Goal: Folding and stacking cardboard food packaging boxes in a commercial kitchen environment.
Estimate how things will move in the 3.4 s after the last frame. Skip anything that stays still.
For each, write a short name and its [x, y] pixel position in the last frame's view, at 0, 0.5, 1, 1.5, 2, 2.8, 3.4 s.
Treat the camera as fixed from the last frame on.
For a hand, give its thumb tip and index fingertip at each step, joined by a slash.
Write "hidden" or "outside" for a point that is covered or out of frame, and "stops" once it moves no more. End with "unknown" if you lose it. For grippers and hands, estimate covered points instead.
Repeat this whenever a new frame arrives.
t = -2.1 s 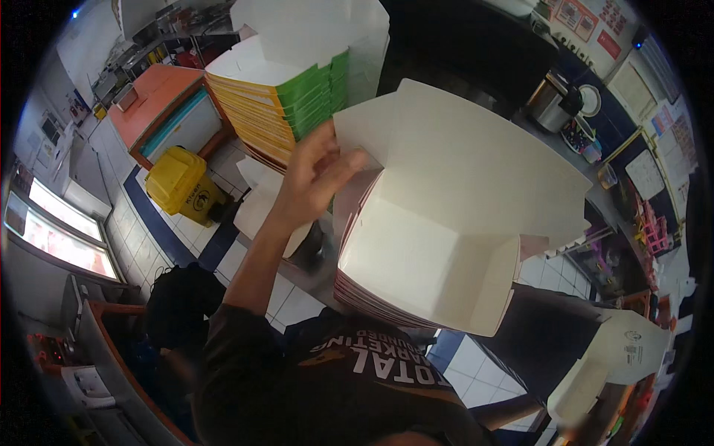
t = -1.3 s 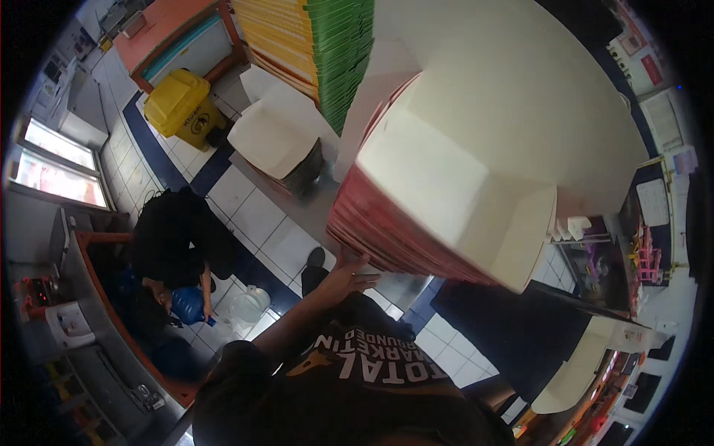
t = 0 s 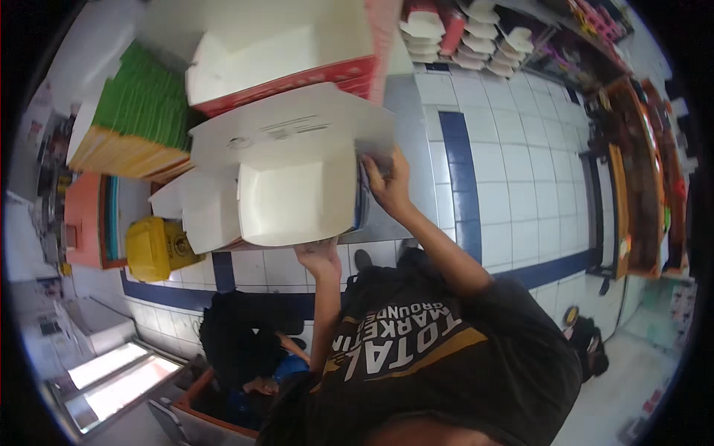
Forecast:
stack of dark blue food boxes: [299, 190] [278, 203] hidden hidden hidden hidden hidden
left hand: [290, 237]/[299, 221] [317, 241]/[321, 234] [506, 150]/[506, 155] [612, 144]/[611, 147] [625, 162]/[624, 164] [618, 232]/[615, 232] [625, 237]/[620, 236]
right hand: [365, 160]/[371, 144] [481, 226]/[480, 214] [552, 228]/[550, 228] [526, 256]/[522, 259] [605, 223]/[602, 224] [613, 259]/[611, 265] [622, 237]/[619, 239]

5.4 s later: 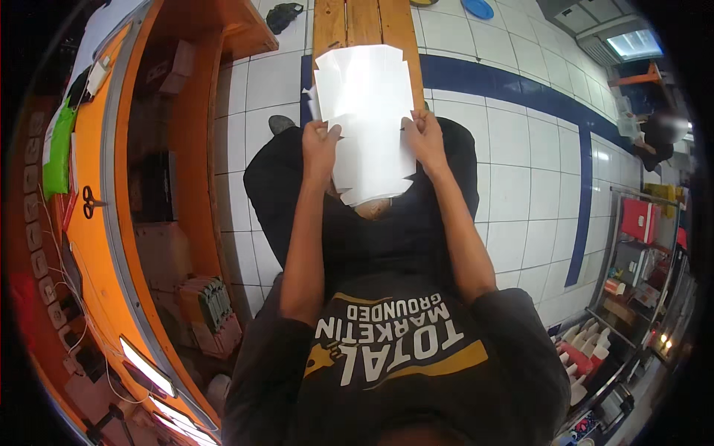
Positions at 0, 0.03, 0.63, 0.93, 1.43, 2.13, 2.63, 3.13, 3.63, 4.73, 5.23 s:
pile of flat box blanks: [360, 125] [359, 124] [351, 114] stops
white, green and orange food box: [366, 128] [364, 126] [370, 157] [371, 157] [365, 141] [361, 154] [359, 154] [362, 152] [362, 153] [336, 141] [336, 145]
left hand: [340, 127]/[329, 123] [338, 125]/[327, 120] [329, 155]/[325, 153] [340, 168]/[349, 152] [342, 160]/[344, 143] [353, 218]/[356, 205] [353, 217]/[352, 213] [345, 107]/[341, 92] [347, 112]/[351, 103] [356, 128]/[356, 114] [355, 135]/[364, 128]
right hand: [405, 122]/[407, 118] [406, 120]/[408, 115] [403, 148]/[389, 136] [402, 154]/[389, 146] [395, 152]/[393, 139] [400, 209]/[394, 197] [384, 210]/[385, 205] [381, 107]/[388, 95] [377, 109]/[376, 100] [394, 137]/[394, 126] [397, 138]/[398, 131]

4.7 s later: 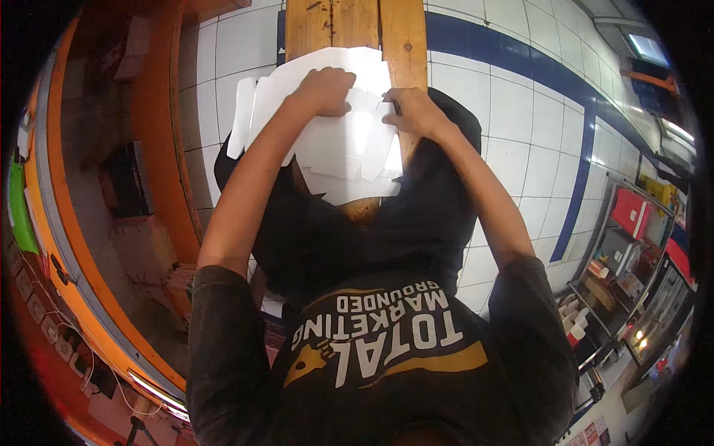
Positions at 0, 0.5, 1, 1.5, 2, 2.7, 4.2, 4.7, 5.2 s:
white, green and orange food box: [318, 125] [317, 131] [316, 131] [318, 122] [326, 121] [319, 123] [338, 124] [356, 122] [359, 124]
left hand: [342, 109]/[342, 90] [341, 118]/[352, 111] [344, 111]/[350, 103] [345, 85]/[347, 64] [349, 86]/[352, 65] [340, 158]/[347, 146] [347, 157]/[350, 152] [372, 157]/[377, 147] [282, 115]/[281, 105]
right hand: [388, 120]/[388, 105] [392, 122]/[393, 114] [390, 135]/[387, 122] [382, 158]/[375, 138] [389, 159]/[381, 148] [385, 140]/[382, 135] [339, 99]/[339, 79] [358, 91]/[357, 91] [357, 92]/[357, 91]

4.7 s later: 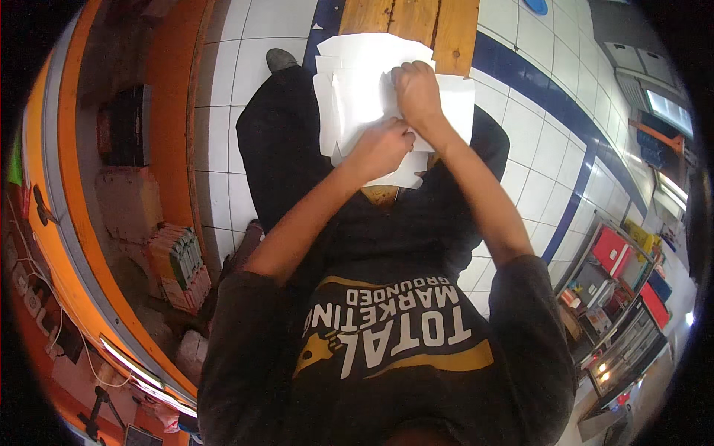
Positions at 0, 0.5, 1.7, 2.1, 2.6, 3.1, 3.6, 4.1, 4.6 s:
white, green and orange food box: [393, 111] [394, 114] [394, 115] [396, 114] [398, 111] [405, 109] [399, 125] [378, 122] [379, 123]
left hand: [401, 148]/[408, 140] [317, 87]/[318, 76] [328, 154]/[326, 118] [326, 152]/[332, 145] [332, 130]/[332, 120] [330, 118]/[330, 104] [388, 99]/[381, 67] [341, 105]/[347, 90] [337, 106]/[342, 93]
right hand: [401, 83]/[401, 83] [400, 84]/[400, 83] [378, 82]/[374, 78] [376, 76]/[369, 70] [371, 154]/[368, 138] [370, 121]/[366, 113] [362, 71]/[389, 71] [354, 79]/[387, 80] [362, 64]/[387, 51]

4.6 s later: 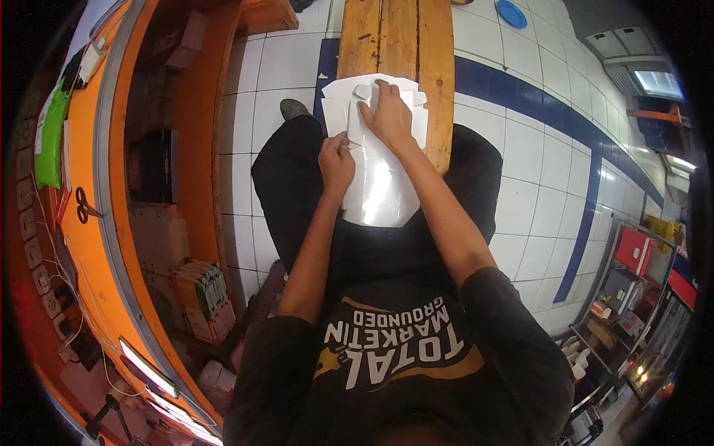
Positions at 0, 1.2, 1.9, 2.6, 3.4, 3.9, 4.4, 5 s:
white, green and orange food box: [379, 156] [440, 125] [434, 134] [442, 144] [445, 159] [458, 215] [459, 225] [449, 182]
left hand: [342, 145]/[345, 133] [381, 136]/[382, 133] [397, 159]/[399, 150] [413, 163]/[415, 154] [397, 207]/[400, 199] [402, 210]/[403, 204] [409, 216]/[415, 205] [393, 213]/[387, 206]
right hand: [358, 105]/[378, 92] [420, 139]/[419, 128] [414, 159]/[416, 144] [420, 165]/[423, 151] [435, 176]/[434, 168] [425, 216]/[430, 196] [427, 225]/[433, 205] [409, 211]/[411, 201]

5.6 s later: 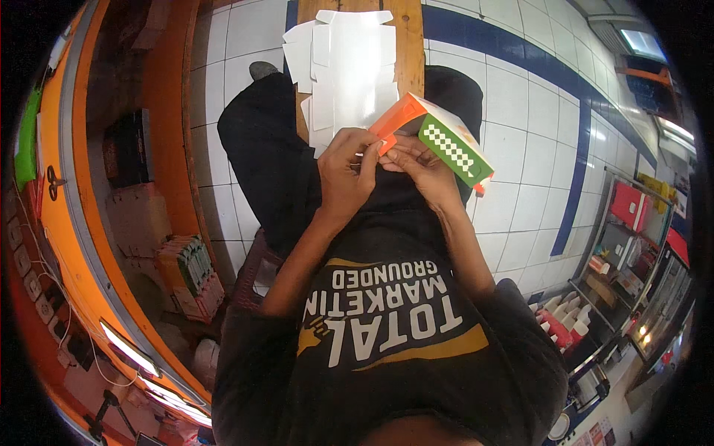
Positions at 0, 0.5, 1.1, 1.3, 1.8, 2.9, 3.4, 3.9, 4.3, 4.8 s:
white, green and orange food box: [435, 136] [439, 133] [361, 105] [356, 92] [349, 101] [334, 118] [341, 114] [336, 117] [339, 115] [351, 111]
left hand: [377, 144]/[379, 141] [382, 151]/[388, 147] [336, 120]/[328, 107] [340, 128]/[333, 108] [356, 133]/[358, 139] [378, 144]/[382, 137] [377, 137]/[375, 136] [374, 115]/[375, 116] [380, 121]/[378, 117] [395, 132]/[393, 130]
right hand: [391, 150]/[385, 138] [392, 145]/[395, 135] [404, 120]/[414, 113] [389, 123]/[387, 131] [388, 134]/[383, 132] [385, 144]/[386, 145] [383, 124]/[394, 112] [392, 114]/[393, 113] [392, 117]/[393, 119] [398, 128]/[398, 131]

